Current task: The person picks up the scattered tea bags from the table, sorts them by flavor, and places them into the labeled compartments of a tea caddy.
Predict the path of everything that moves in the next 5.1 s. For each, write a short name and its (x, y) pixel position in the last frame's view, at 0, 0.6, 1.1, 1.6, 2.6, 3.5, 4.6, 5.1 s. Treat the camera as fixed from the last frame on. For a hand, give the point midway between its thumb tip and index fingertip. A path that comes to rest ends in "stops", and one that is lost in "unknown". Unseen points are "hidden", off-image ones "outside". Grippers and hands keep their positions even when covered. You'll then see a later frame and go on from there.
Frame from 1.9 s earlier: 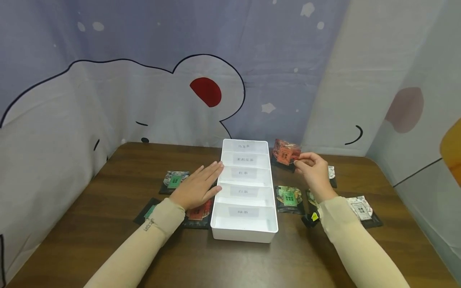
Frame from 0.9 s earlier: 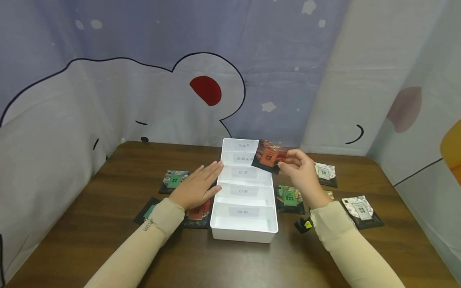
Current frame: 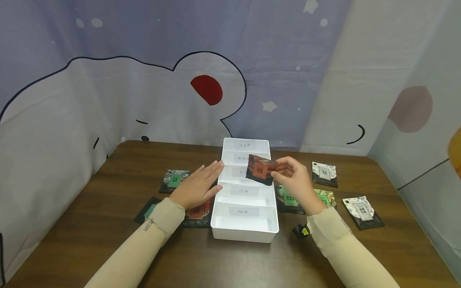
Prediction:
red tea bag: (261, 170) (258, 178) (256, 184) stops
green and yellow tea bag: (289, 200) (289, 200) (289, 200) (289, 200) (289, 200) (285, 200) (283, 196) (285, 191)
right hand: (269, 169) (267, 177) (266, 183) (269, 178) (294, 181) (290, 187) (286, 188) (290, 183)

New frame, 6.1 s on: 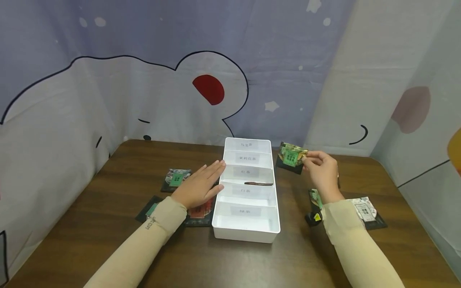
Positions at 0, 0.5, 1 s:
green and yellow tea bag: (291, 158) (284, 141) (268, 135)
right hand: (300, 156) (294, 142) (279, 137)

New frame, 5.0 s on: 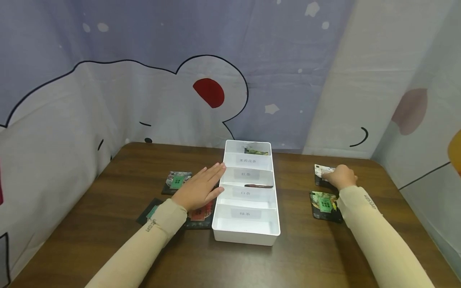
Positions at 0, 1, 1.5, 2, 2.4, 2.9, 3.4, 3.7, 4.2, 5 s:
white tea bag: (325, 175) (321, 177) (318, 177) (318, 177) (318, 176) (311, 171) (301, 165) (293, 166) (273, 178) (260, 196)
right hand: (324, 176) (326, 177) (326, 177) (323, 174) (325, 171) (318, 167) (311, 163) (303, 163) (284, 175) (271, 193)

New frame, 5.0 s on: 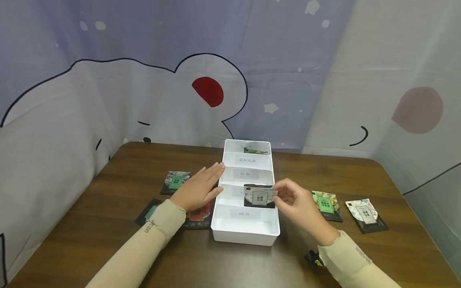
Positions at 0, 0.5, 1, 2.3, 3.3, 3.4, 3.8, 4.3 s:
white tea bag: (259, 196) (258, 205) stops
green and yellow tea bag: (326, 206) (326, 206) (326, 206) (326, 206) (324, 205) (324, 205) (322, 203) (318, 196)
right hand: (270, 193) (270, 203) (272, 201) (324, 191) (325, 202) (326, 202) (328, 194) (323, 186)

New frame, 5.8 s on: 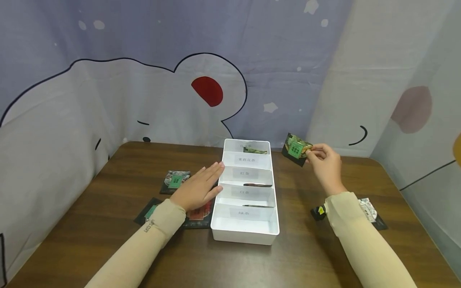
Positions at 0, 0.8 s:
green and yellow tea bag: (297, 150) (276, 134)
right hand: (304, 150) (285, 135)

